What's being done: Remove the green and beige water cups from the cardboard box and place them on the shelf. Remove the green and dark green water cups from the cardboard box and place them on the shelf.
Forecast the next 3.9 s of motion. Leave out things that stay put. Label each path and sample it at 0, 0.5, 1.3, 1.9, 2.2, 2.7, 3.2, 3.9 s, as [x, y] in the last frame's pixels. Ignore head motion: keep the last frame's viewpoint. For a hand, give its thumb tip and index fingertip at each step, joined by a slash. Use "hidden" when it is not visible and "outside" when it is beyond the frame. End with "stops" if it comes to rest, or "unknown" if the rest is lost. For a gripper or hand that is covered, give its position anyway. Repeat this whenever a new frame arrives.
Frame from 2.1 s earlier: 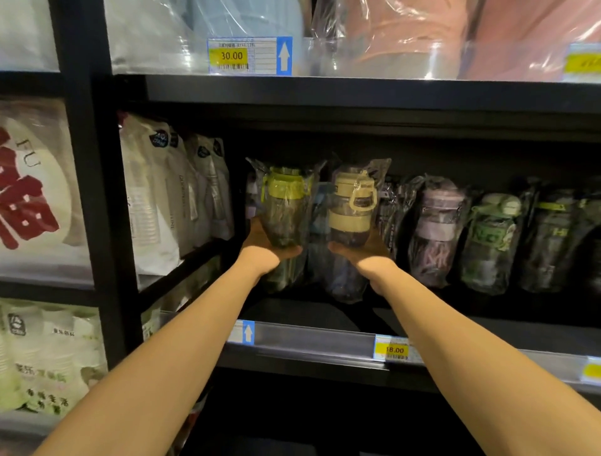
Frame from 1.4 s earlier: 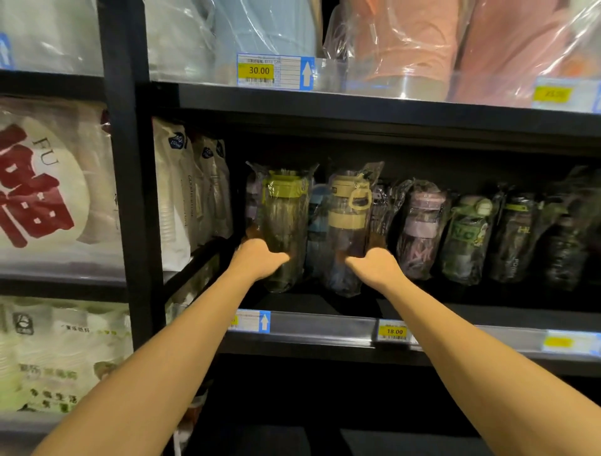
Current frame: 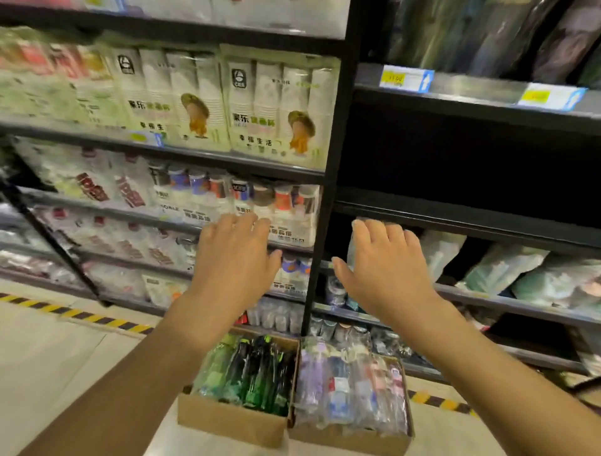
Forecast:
light green water bottle: [216, 365] [216, 365] [216, 365] [219, 361] [215, 354] [204, 291] [300, 204] outside
dark green bottle with black lid: [259, 372] [259, 372] [259, 372] [265, 374] [257, 371] [264, 306] [393, 245] outside
left hand: [279, 248]/[264, 221] [192, 309]/[188, 298] [228, 371]/[207, 354] [225, 369]/[210, 354] [222, 363]/[211, 349] [218, 303]/[204, 281] [315, 232]/[287, 178] outside
right hand: [333, 255]/[356, 225] [234, 316]/[257, 304] [246, 366]/[270, 367] [256, 370]/[268, 371] [253, 367]/[258, 365] [256, 312]/[264, 303] [380, 260]/[394, 244] outside

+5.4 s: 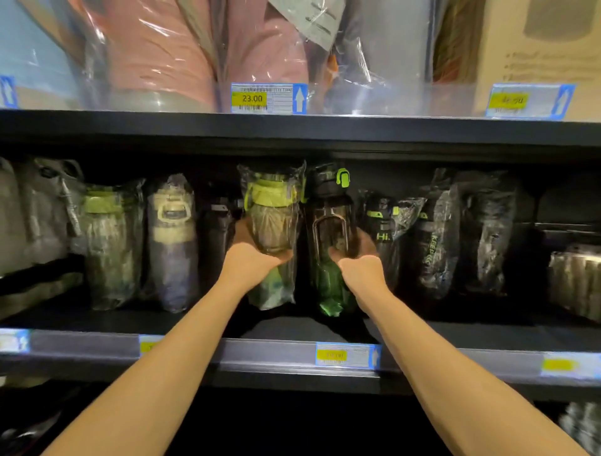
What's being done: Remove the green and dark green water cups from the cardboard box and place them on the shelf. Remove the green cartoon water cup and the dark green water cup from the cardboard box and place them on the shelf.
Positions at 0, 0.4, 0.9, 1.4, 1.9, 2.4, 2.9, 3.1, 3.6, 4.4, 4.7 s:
light green water bottle: [272, 239] [265, 247] [256, 247] stops
dark green bottle with black lid: [331, 240] [319, 242] [312, 244] stops
left hand: [291, 254]/[261, 235] [282, 260]/[250, 232] [275, 260]/[243, 234] [247, 276]/[220, 270] [127, 413]/[132, 357] outside outside outside outside outside outside
right hand: [329, 249]/[350, 228] [316, 252]/[333, 235] [306, 254]/[326, 238] [307, 273]/[326, 282] [208, 434]/[261, 393] outside outside outside outside outside outside

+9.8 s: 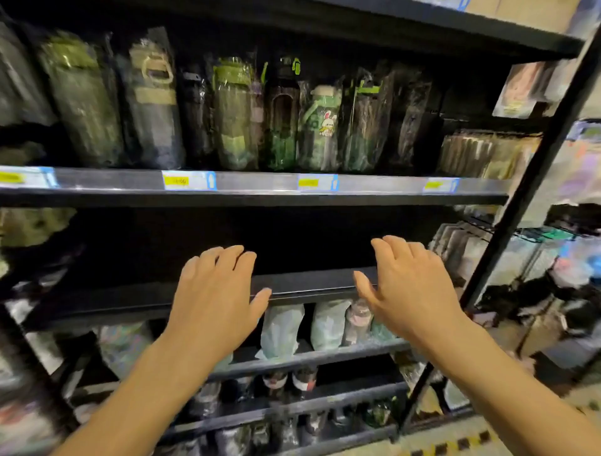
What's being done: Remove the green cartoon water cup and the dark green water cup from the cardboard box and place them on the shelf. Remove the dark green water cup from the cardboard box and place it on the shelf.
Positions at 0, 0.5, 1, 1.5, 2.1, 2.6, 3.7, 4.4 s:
left hand: [271, 288]/[253, 252] outside/[48, 440] outside outside outside outside outside outside
right hand: [355, 272]/[374, 244] outside/[259, 409] outside outside outside outside outside outside/[79, 291]

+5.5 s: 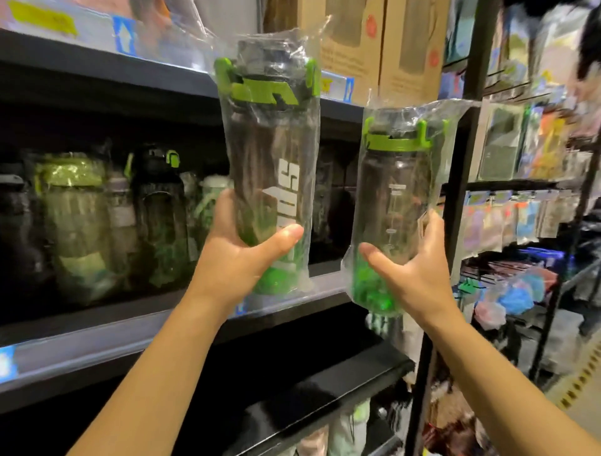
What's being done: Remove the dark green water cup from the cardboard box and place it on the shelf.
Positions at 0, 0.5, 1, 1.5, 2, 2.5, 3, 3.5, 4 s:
dark green bottle with sport lettering: [272, 167] [309, 182] [319, 199] [300, 211] [306, 212] [306, 213] [306, 213] hidden hidden
dark green bottle with measuring marks: [393, 212] [387, 194] [368, 198] [349, 207] [353, 208] [384, 204] hidden hidden hidden
left hand: [299, 228]/[260, 188] [343, 220]/[309, 192] [342, 216]/[297, 206] [324, 224]/[280, 208] [321, 231]/[289, 220] [333, 282]/[306, 267] unknown
right hand: [361, 245]/[404, 202] [364, 218]/[388, 196] [351, 212]/[363, 202] [336, 222]/[346, 208] [347, 222]/[360, 215] [372, 273]/[371, 248] outside unknown

